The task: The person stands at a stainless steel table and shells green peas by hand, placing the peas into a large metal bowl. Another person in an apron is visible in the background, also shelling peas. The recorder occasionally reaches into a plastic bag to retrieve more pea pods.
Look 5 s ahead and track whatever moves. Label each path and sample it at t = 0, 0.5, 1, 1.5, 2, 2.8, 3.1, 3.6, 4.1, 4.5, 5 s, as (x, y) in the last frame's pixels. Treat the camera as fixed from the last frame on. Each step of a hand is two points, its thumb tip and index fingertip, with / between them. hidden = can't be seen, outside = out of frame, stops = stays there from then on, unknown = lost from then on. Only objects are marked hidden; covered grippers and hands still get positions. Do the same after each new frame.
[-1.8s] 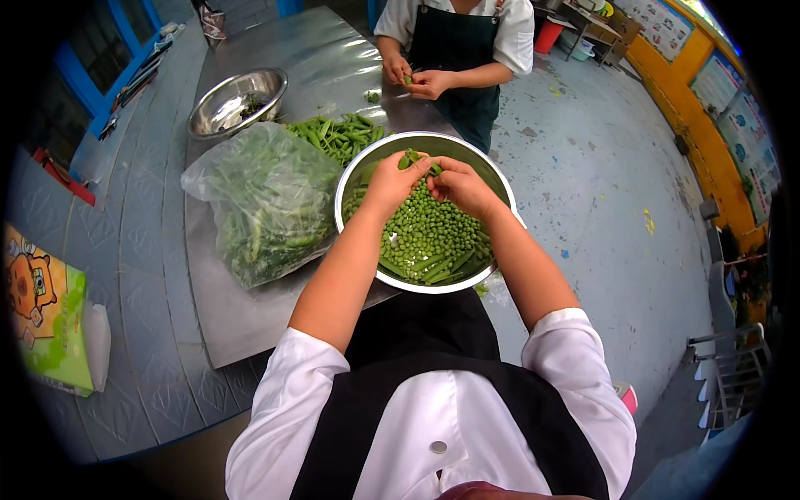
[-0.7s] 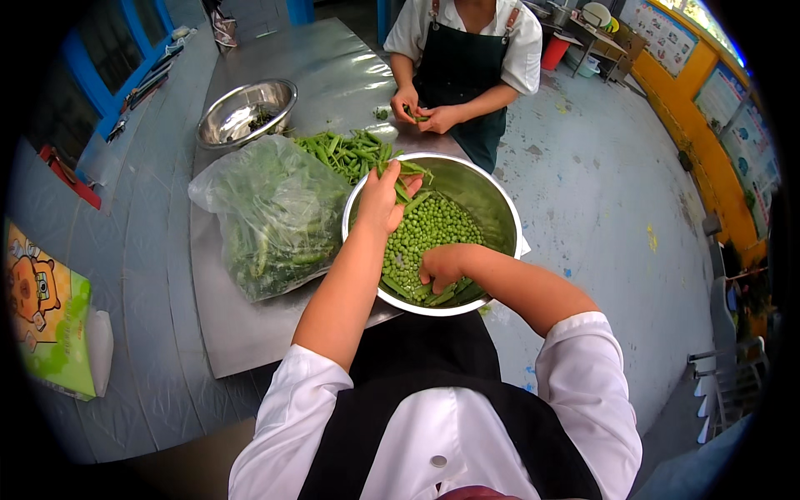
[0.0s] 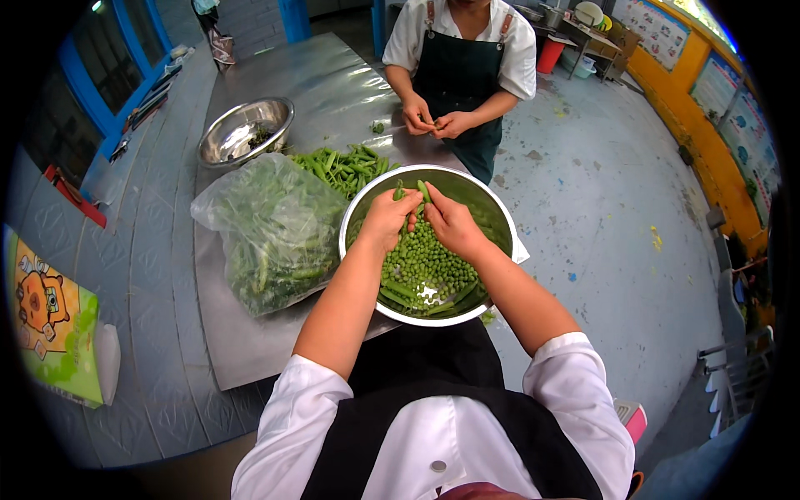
bunch of empty pea pods: (401, 196) (397, 197) (409, 197) (406, 193) (410, 196) (410, 194) (421, 201) (394, 187) (400, 206) (402, 196) (402, 199)
green pea pod: (424, 191) (418, 197) (427, 192) (429, 195) (427, 193) (426, 191) (436, 203) hidden hidden hidden hidden
green pea pod: hidden hidden hidden hidden hidden hidden hidden hidden (433, 188) (417, 189) (412, 196)
left hand: (420, 193)/(419, 197) (412, 200)/(410, 203) (423, 202)/(419, 193) (422, 201)/(420, 198) (426, 204)/(419, 195) (422, 199)/(415, 192) (430, 208)/(420, 201) (396, 182)/(393, 177) (412, 184)/(412, 192) (421, 192)/(419, 197) (417, 201)/(417, 204)
right hand: (429, 209)/(429, 184) (426, 202)/(415, 202) (425, 197)/(429, 209) (432, 207)/(434, 200) (429, 198)/(422, 203) (434, 206)/(421, 209) (433, 218)/(427, 217) (412, 295)/(415, 285) (432, 203)/(448, 199) (428, 209)/(427, 184) (424, 212)/(419, 188)

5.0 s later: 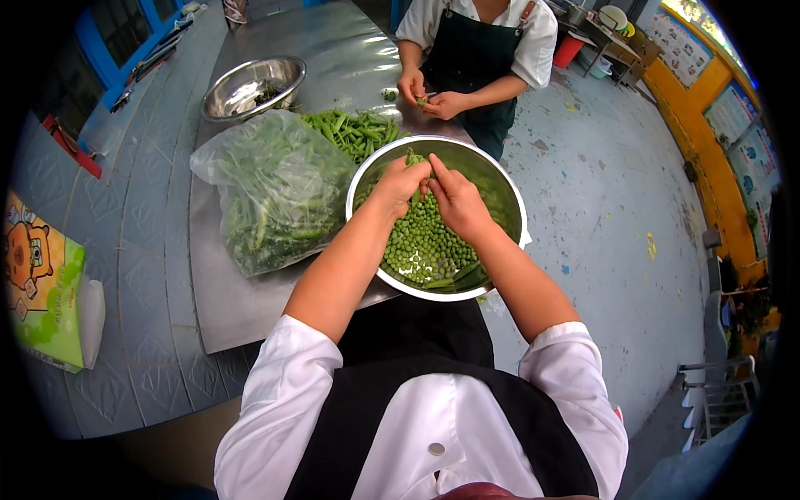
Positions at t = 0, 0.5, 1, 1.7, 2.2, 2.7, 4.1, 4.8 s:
green pea pod: (424, 164) (439, 171) (435, 169) (441, 174) (433, 166) (432, 174) hidden hidden
left hand: (429, 169)/(428, 173) (438, 158)/(431, 163) (441, 162)/(437, 167) (437, 165)/(433, 166) (432, 168)/(431, 162) (423, 167)/(420, 161) (409, 140)/(410, 139) (429, 161)/(427, 164)
right hand: (435, 181)/(433, 156) (450, 166)/(444, 173) (446, 164)/(448, 179) (442, 182)/(441, 174) (439, 173)/(437, 171) (440, 180)/(434, 169) (415, 247)/(410, 232) (443, 170)/(444, 156)

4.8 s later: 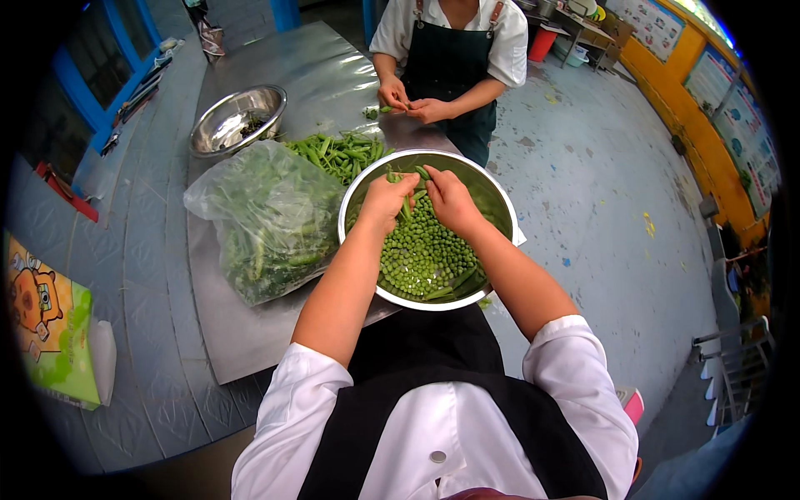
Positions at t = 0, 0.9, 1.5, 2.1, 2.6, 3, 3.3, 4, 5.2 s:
bunch of empty pea pods: (400, 191) (400, 190) (413, 184) (399, 175) (398, 173) (401, 175) (397, 171) (391, 186) (402, 185)
green pea pod: (421, 172) (405, 174) (424, 179) (419, 172) (421, 180) (424, 184) (425, 185) hidden hidden
left hand: (413, 175)/(412, 179) (412, 185)/(414, 185) (422, 187)/(421, 188) (417, 179)/(414, 177) (412, 174)/(408, 169) (415, 178)/(410, 174) (407, 171)/(403, 168) (393, 162)/(393, 160) (415, 184)/(416, 185)
right hand: (429, 183)/(428, 169) (419, 191)/(414, 171) (428, 172)/(423, 186) (430, 183)/(421, 174) (430, 178)/(431, 170) (432, 190)/(432, 177) (436, 188)/(433, 173) (420, 197)/(425, 190) (441, 177)/(432, 184)

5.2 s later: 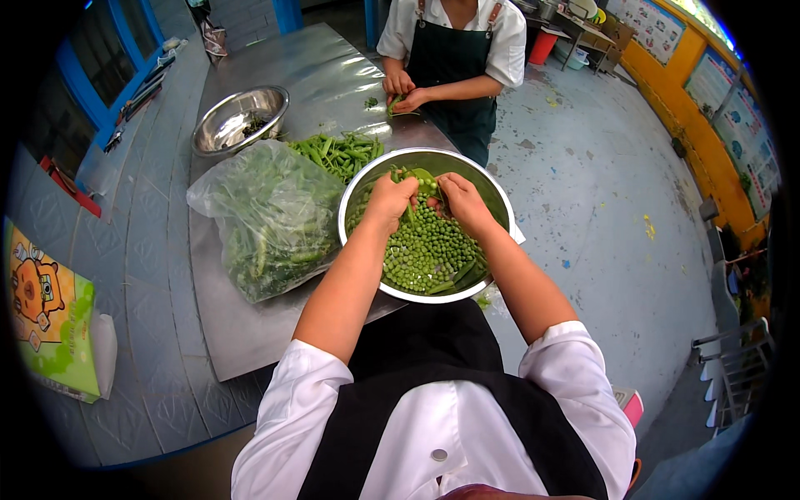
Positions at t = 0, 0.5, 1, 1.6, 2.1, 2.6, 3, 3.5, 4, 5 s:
bunch of empty pea pods: (402, 185) (404, 178) (405, 175) (434, 181) (569, 171) hidden hidden hidden hidden hidden
left hand: (416, 184)/(417, 184) (420, 179)/(420, 182) (413, 177)/(410, 177) (435, 181)/(428, 159) (411, 175)/(415, 169) (408, 176)/(409, 171) (406, 174)/(407, 168) (405, 177)/(406, 172) (414, 178)/(410, 174) (413, 167)/(415, 172)
right hand: (441, 177)/(432, 185) (429, 192)/(427, 193) (424, 200)/(423, 182) (426, 196)/(430, 185) (550, 170)/(556, 173) (476, 207)/(473, 198) (460, 217)/(457, 209) (467, 265)/(460, 261) (459, 249)/(460, 244) (431, 185)/(430, 159)

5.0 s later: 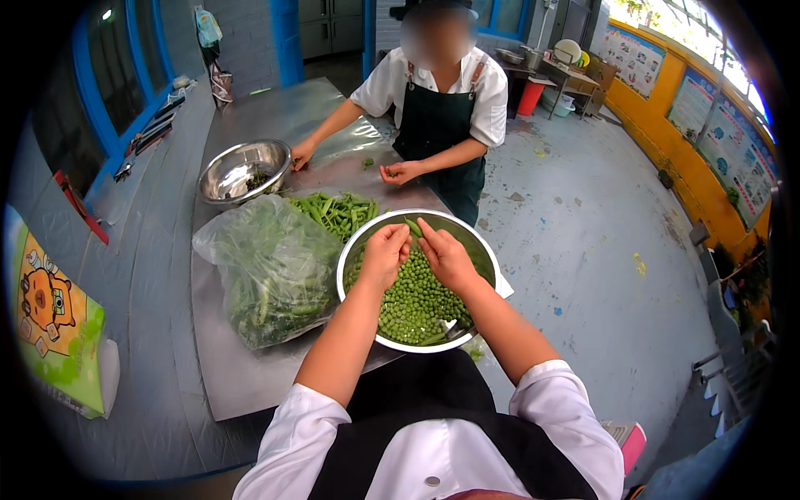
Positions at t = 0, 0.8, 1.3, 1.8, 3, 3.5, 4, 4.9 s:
green pea pod: (414, 229) (408, 240) (412, 233) (420, 234) (427, 246) (421, 243) (420, 247) (415, 241)
left hand: (406, 228)/(408, 233) (402, 238)/(401, 241) (406, 233)/(407, 238) (412, 227)/(415, 235) (421, 242)/(418, 247) (417, 237)/(413, 244) (416, 234)/(417, 255) (423, 243)/(418, 244)
right hand: (422, 245)/(421, 221) (416, 256)/(413, 235) (422, 238)/(416, 248) (426, 237)/(419, 245) (430, 235)/(429, 252) (426, 236)/(424, 246) stops

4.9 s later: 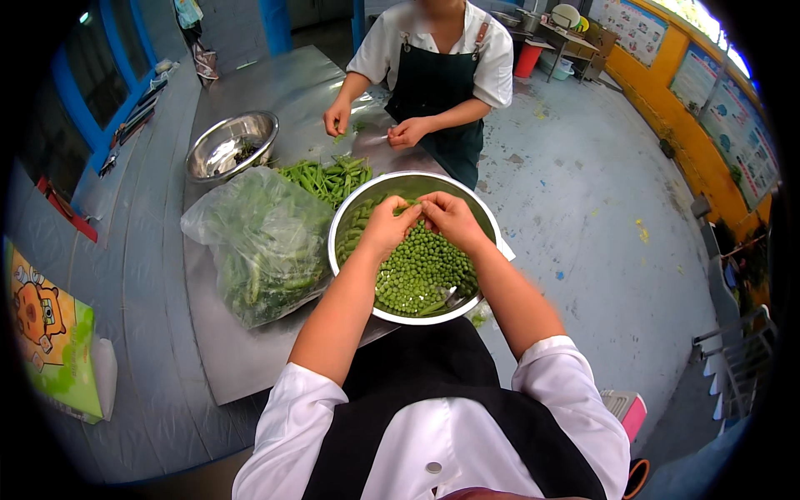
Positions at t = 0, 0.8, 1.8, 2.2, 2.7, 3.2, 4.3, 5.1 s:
green pea pod: (411, 205) (410, 209) (480, 178) hidden hidden hidden hidden hidden
left hand: (420, 207)/(415, 208) (419, 216)/(421, 209) (401, 213)/(401, 208) (374, 194)/(371, 184) (364, 194)/(356, 183) (398, 193)/(399, 203) (393, 201)/(390, 207) (397, 201)/(394, 210)
right hand: (423, 203)/(418, 205) (424, 203)/(422, 203) (500, 173)/(496, 176) (529, 216)/(534, 208) (381, 232)/(380, 227) (405, 205)/(402, 191) (402, 209)/(400, 194) (419, 213)/(409, 202)

